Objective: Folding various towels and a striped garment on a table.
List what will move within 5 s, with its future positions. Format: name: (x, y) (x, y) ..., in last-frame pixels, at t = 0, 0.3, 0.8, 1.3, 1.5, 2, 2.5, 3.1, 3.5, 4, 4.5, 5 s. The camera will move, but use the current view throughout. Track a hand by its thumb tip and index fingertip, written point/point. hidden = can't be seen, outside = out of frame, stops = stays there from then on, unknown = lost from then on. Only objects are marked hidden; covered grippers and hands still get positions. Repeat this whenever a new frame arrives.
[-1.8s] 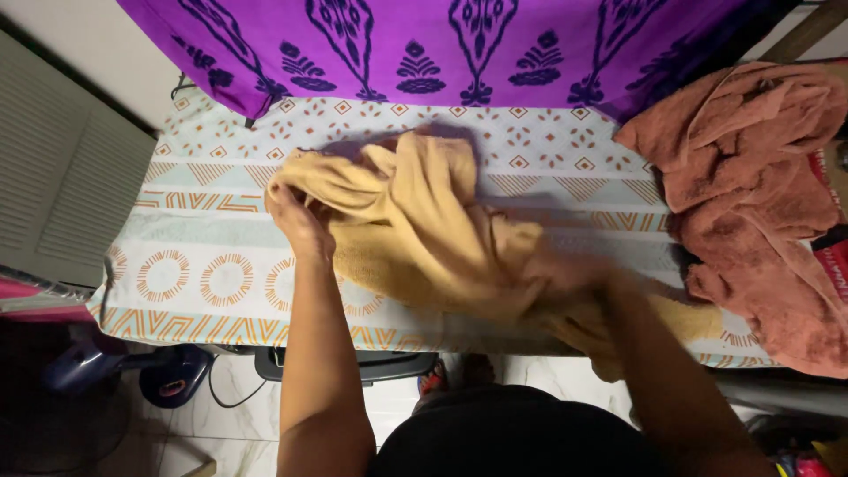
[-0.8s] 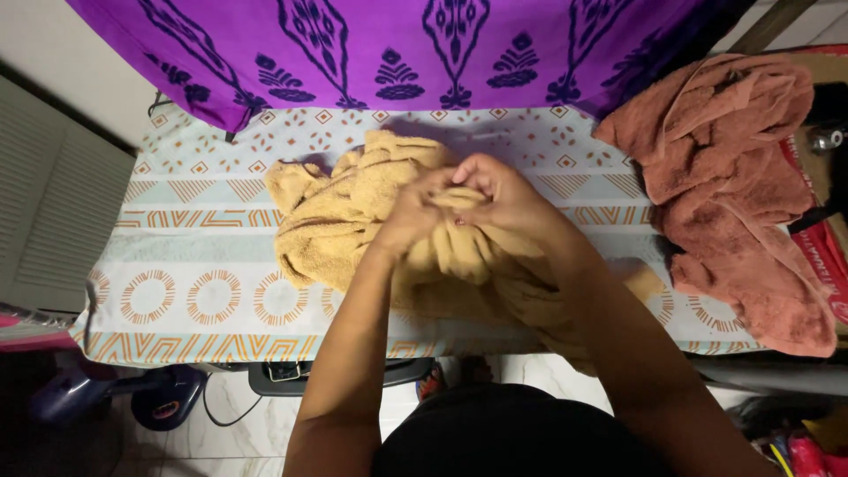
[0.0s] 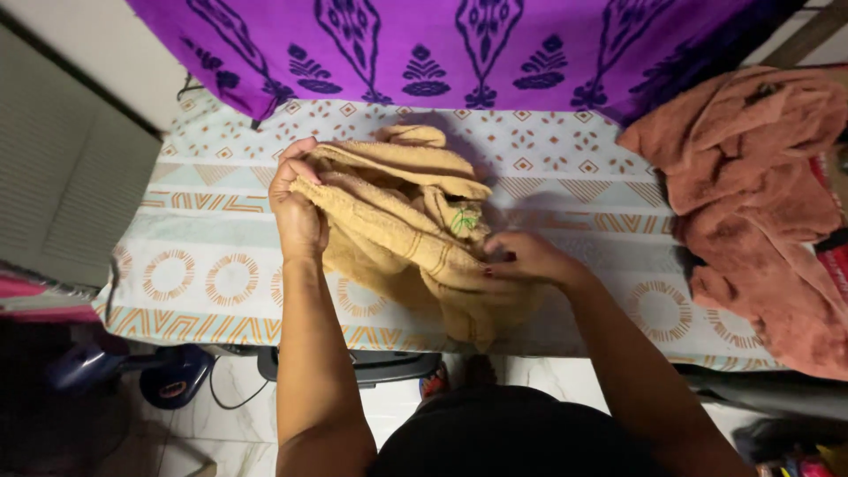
yellow embroidered towel: (411, 223) (417, 227) (423, 224) (430, 237) (431, 240) (425, 254) (441, 253) (463, 216) (487, 212) (461, 205) (471, 211) (473, 167)
left hand: (318, 182)/(313, 183) (318, 195)/(303, 200) (376, 204)/(368, 172) (453, 177)/(441, 173) (430, 190)/(425, 182) (464, 213)/(482, 204) (478, 218)/(474, 197) (416, 195)/(407, 174) (409, 246)/(394, 227) (353, 129)/(334, 137) (431, 168)/(426, 149) (304, 142)/(286, 130)
right hand: (490, 270)/(488, 257) (500, 203)/(501, 199) (496, 168)/(491, 162) (477, 229)/(468, 201) (482, 235)/(467, 192) (485, 188)/(466, 171) (520, 191)/(526, 195) (619, 106)/(642, 105) (727, 66)/(743, 70) (631, 112)/(648, 103) (508, 114)/(510, 84) (656, 34)/(682, 36)

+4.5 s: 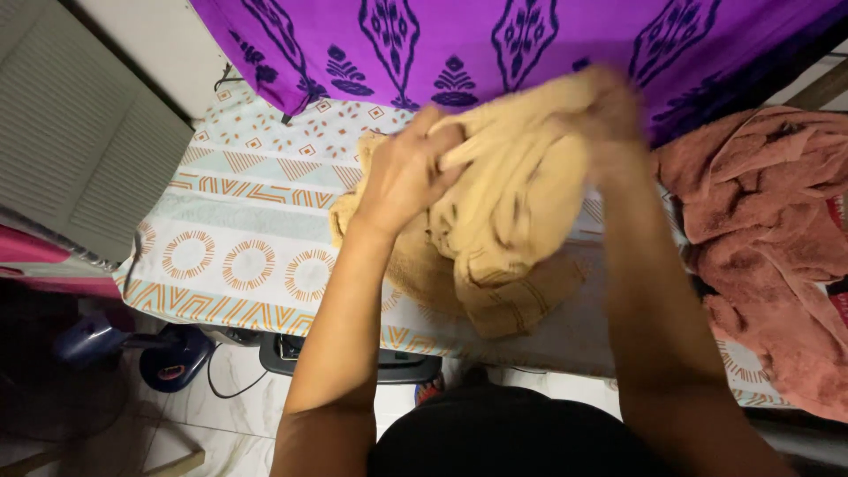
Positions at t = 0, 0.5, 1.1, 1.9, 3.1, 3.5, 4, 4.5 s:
yellow embroidered towel: (490, 212) (498, 167) (426, 218) (445, 243) (467, 167) (424, 120) (477, 235) (462, 208)
left hand: (458, 164)/(456, 145) (341, 129)/(326, 116) (239, 145)/(225, 160) (444, 156)/(426, 125) (433, 92)/(453, 81) (283, 100)/(308, 69) (303, 241)/(311, 236) (286, 230)/(280, 234)
right hand: (535, 124)/(540, 96) (686, 58)/(710, 61) (535, 244)/(523, 226) (427, 137)/(422, 126) (381, 273)/(375, 245) (435, 233)/(450, 216) (513, 195)/(515, 185) (567, 143)/(552, 140)

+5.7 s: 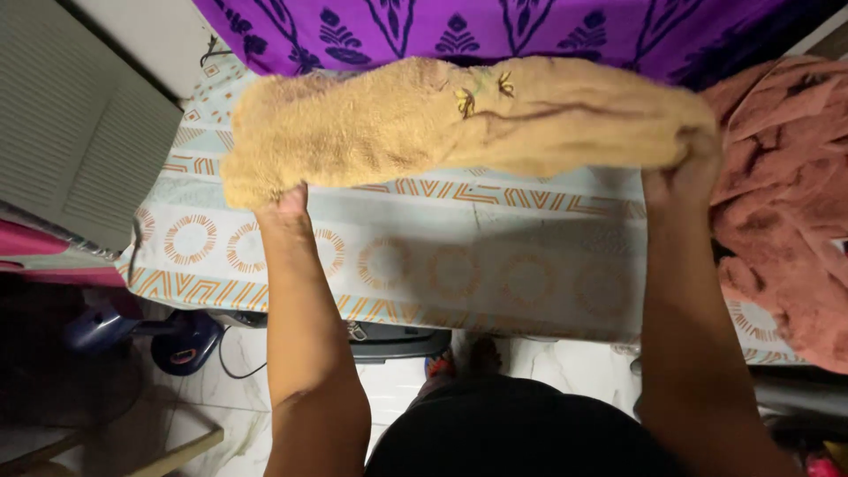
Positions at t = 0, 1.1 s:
yellow embroidered towel: (464, 119) (507, 226)
left hand: (237, 145)/(261, 115) (352, 240)/(338, 229)
right hand: (686, 133)/(681, 99) (616, 283)/(628, 238)

